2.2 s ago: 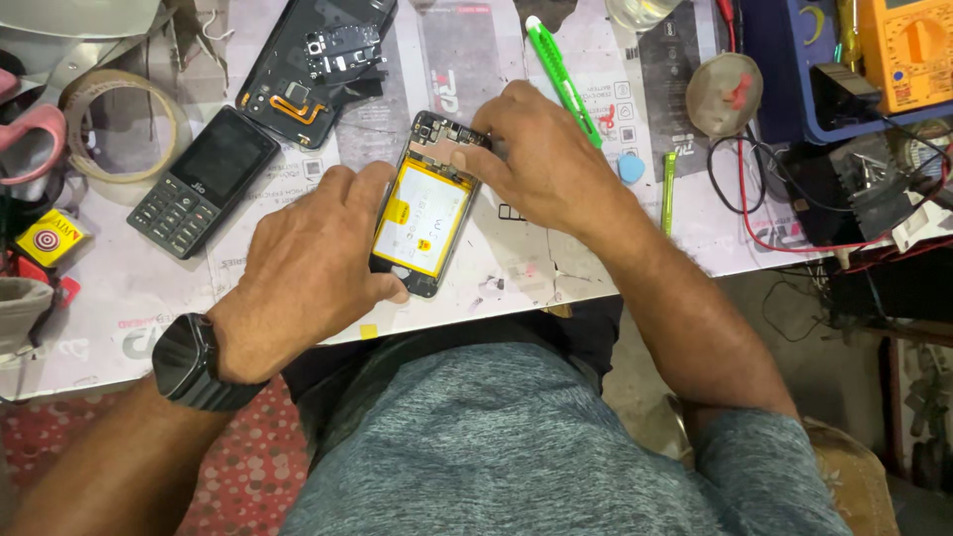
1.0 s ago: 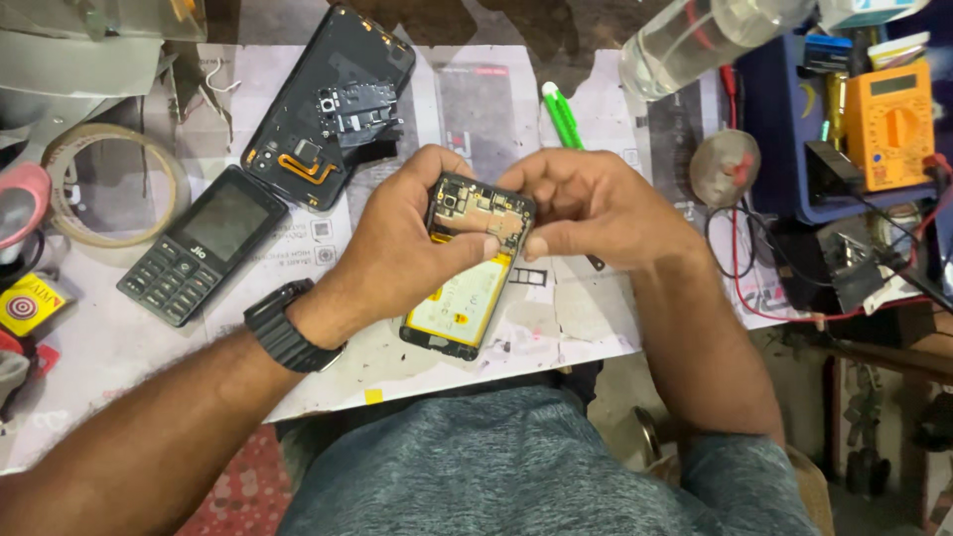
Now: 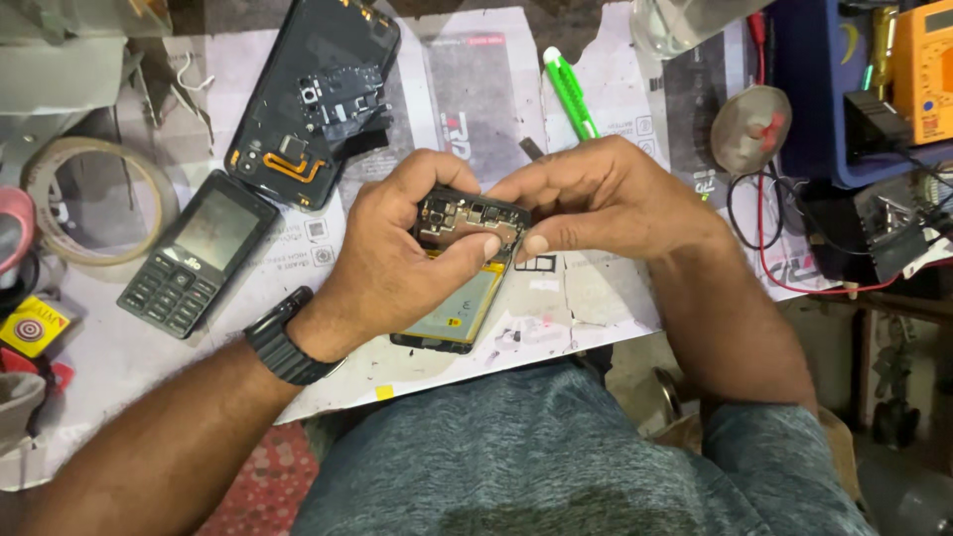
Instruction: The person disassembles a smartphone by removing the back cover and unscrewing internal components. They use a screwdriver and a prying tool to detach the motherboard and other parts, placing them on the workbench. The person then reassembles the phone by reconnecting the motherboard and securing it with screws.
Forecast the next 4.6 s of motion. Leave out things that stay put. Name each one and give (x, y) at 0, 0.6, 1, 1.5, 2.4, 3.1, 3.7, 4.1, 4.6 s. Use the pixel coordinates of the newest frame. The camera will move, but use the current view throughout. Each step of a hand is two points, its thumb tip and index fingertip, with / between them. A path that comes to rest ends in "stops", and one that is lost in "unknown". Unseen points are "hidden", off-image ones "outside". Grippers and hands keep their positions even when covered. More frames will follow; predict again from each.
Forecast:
opened smartphone with yellow battery: (457, 271) (454, 282) (454, 284) (451, 282) (444, 287) (443, 290) (443, 290) (443, 290) (448, 280)
left hand: (491, 238)/(471, 198) (493, 249)/(470, 215) (490, 249)/(468, 215) (491, 247)/(465, 213) (489, 248)/(463, 219) (494, 250)/(460, 224) (498, 248)/(459, 225) (500, 247)/(458, 223) (502, 236)/(469, 208)
right hand: (534, 245)/(491, 196) (533, 250)/(492, 210) (531, 251)/(494, 214) (530, 249)/(494, 214) (521, 253)/(488, 214) (520, 244)/(490, 215) (521, 242)/(493, 213) (516, 243)/(490, 216) (526, 231)/(502, 205)

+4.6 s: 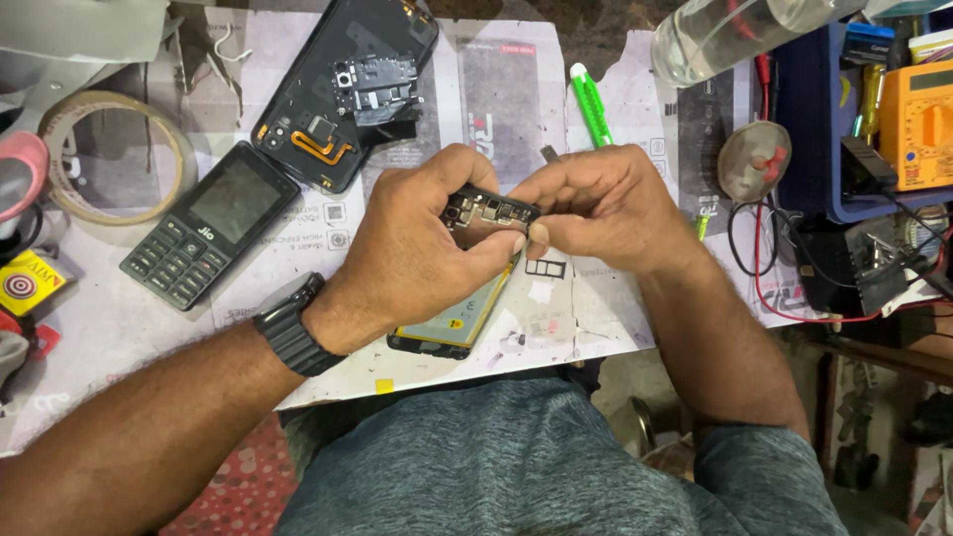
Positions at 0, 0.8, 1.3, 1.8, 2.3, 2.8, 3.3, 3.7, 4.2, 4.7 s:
yellow-green precision screwdriver: hidden (687, 230) (687, 230) (687, 230) (687, 230) (686, 232) (685, 233) (684, 233) (713, 283) (624, 244)
right hand: (537, 229)/(515, 205) (520, 230)/(496, 206) (519, 230)/(499, 211) (521, 235)/(500, 215) (549, 177)/(542, 154) (644, 241)/(650, 223) (653, 240)/(661, 210) (679, 254)/(704, 196) (708, 277)/(709, 267) (623, 259)/(655, 232)

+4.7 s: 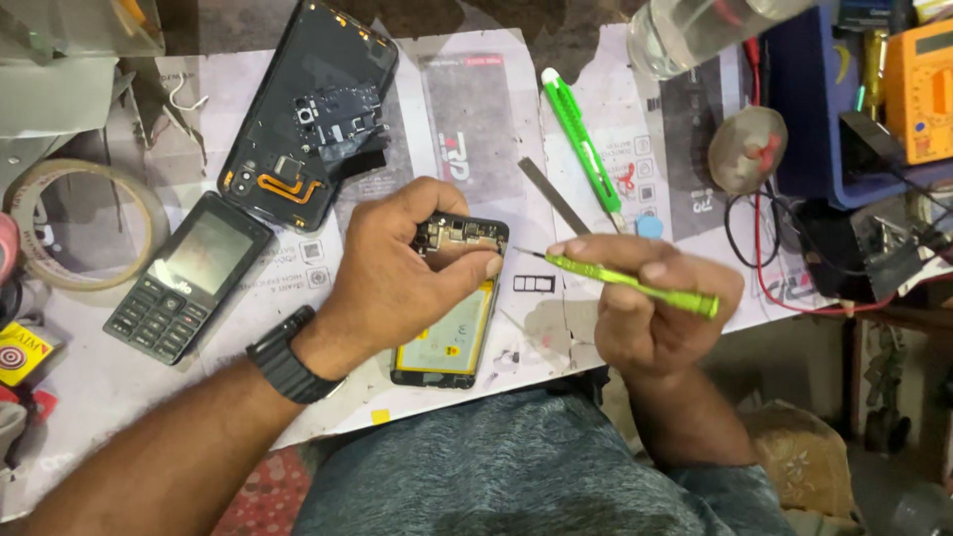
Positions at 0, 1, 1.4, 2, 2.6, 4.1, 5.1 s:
green utility knife: (584, 146) (584, 146) (584, 146) (584, 146) (590, 155) (615, 330) (618, 333)
yellow-green precision screwdriver: (622, 280) (674, 249) (698, 207) (707, 217) (715, 227) stops
left hand: (493, 256)/(464, 231) (492, 252)/(466, 230) (509, 252)/(486, 230) (518, 262)/(498, 237) (513, 275)/(491, 247) (498, 242)/(466, 222) (499, 246)/(471, 226)
right hand: (622, 295)/(655, 265) (645, 233)/(682, 204) (699, 215)/(720, 193) (635, 220)/(657, 175) (611, 199)/(618, 145) (551, 276)/(567, 249) (551, 279)/(566, 253)

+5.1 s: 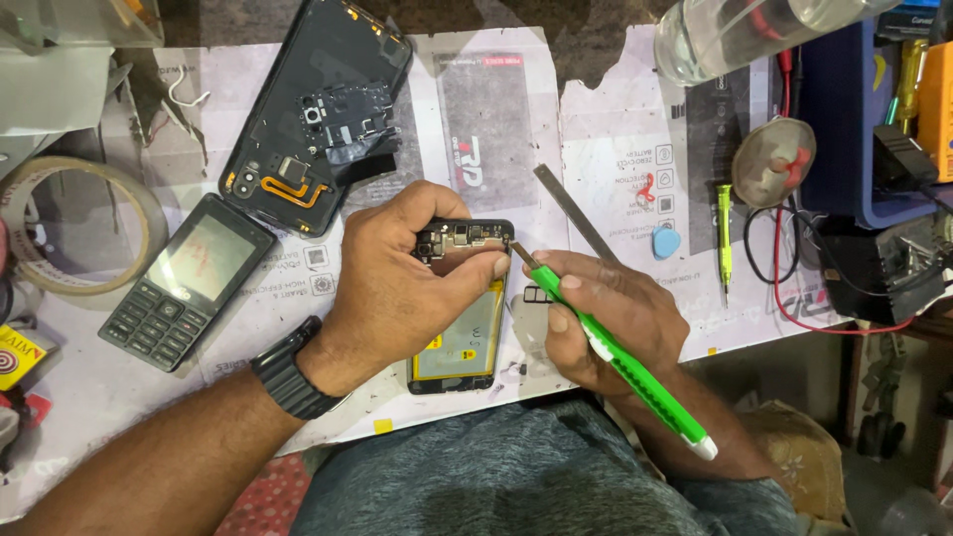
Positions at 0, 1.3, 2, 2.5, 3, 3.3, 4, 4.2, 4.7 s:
opened smartphone with yellow battery: (460, 305) (461, 310) (455, 321) stops
green utility knife: (618, 356) (610, 355) (597, 353) (598, 345) (638, 324) (620, 248) (605, 218) (603, 220) (596, 220)
left hand: (499, 257)/(470, 235) (496, 266)/(489, 222) (487, 270)/(489, 247) (484, 263)/(477, 251) (487, 266)/(477, 251) (488, 268)/(483, 251) (490, 267)/(481, 242) stops
right hand: (552, 300)/(570, 276) (546, 301)/(564, 280) (536, 299)/(546, 285) (532, 299)/(542, 282) (580, 293)/(584, 262) (537, 250)/(547, 208) (515, 247)/(536, 187) stops

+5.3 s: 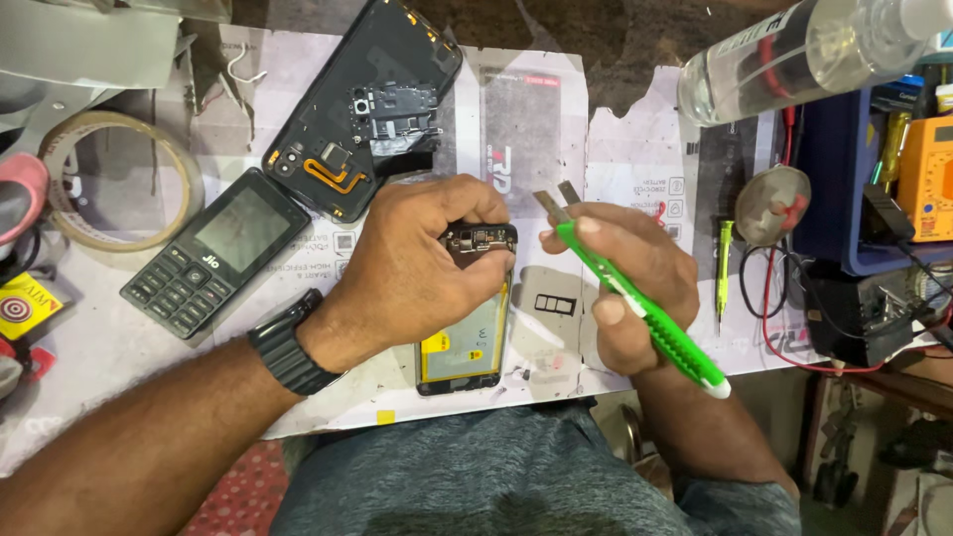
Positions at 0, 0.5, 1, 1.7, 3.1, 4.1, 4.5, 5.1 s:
opened smartphone with yellow battery: (465, 308) (466, 304) (474, 302) (454, 313) (462, 301) (464, 317) (454, 362) (463, 368)
green utility knife: (637, 301) (651, 318) (629, 337) (729, 249) (617, 231) stops
left hand: (503, 256)/(495, 234) (502, 249)/(494, 228) (502, 247)/(497, 225) (487, 247)/(484, 232) (507, 234)/(498, 214) (511, 248)/(502, 232) (488, 299)/(488, 280) (497, 331)/(491, 318)
right hand: (609, 296)/(591, 223) (568, 274)/(573, 244) (550, 279)/(556, 255) (615, 216)/(632, 218) (522, 234)/(522, 208) (543, 482)/(530, 478) (474, 362)/(479, 333) (460, 335)/(468, 316)

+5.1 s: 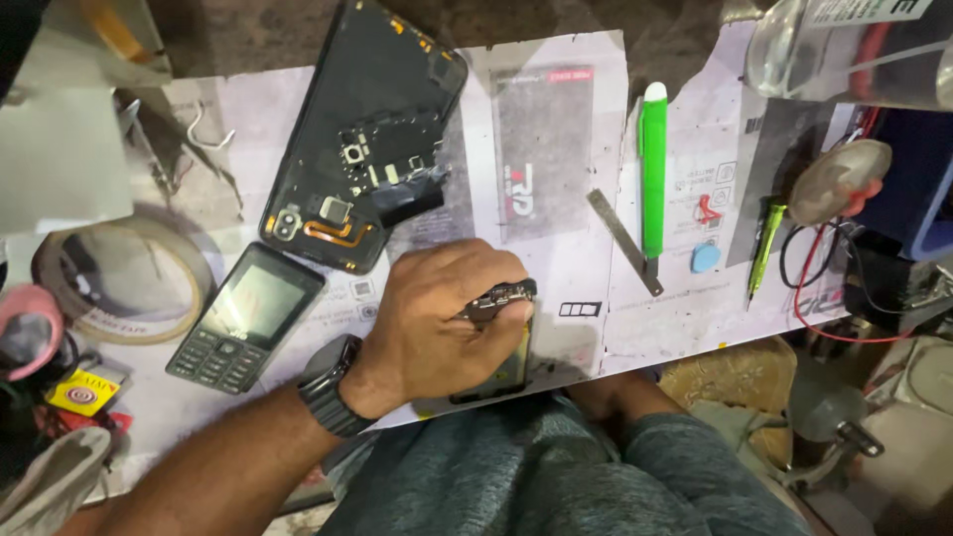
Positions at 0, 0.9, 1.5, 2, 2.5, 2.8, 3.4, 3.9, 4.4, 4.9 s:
opened smartphone with yellow battery: (493, 342) (486, 370) (501, 361) (506, 344) (508, 336) (508, 337) (508, 343) (494, 383) (504, 390) (511, 360)
left hand: (523, 304)/(515, 291) (524, 304)/(518, 290) (539, 296)/(528, 282) (533, 284)/(526, 265) (533, 278)/(524, 260) (530, 272)/(527, 256) (537, 286)/(529, 263) (532, 340)/(526, 326) (540, 351)/(530, 341) (547, 321)/(518, 265)
right hand: (490, 302)/(495, 283) outside (572, 287)/(552, 283) (561, 269)/(545, 271) (553, 271)/(552, 273) (555, 272)/(550, 271) (553, 274)/(549, 271) (561, 346)/(556, 338) (550, 365)/(556, 360) (557, 349)/(573, 340)

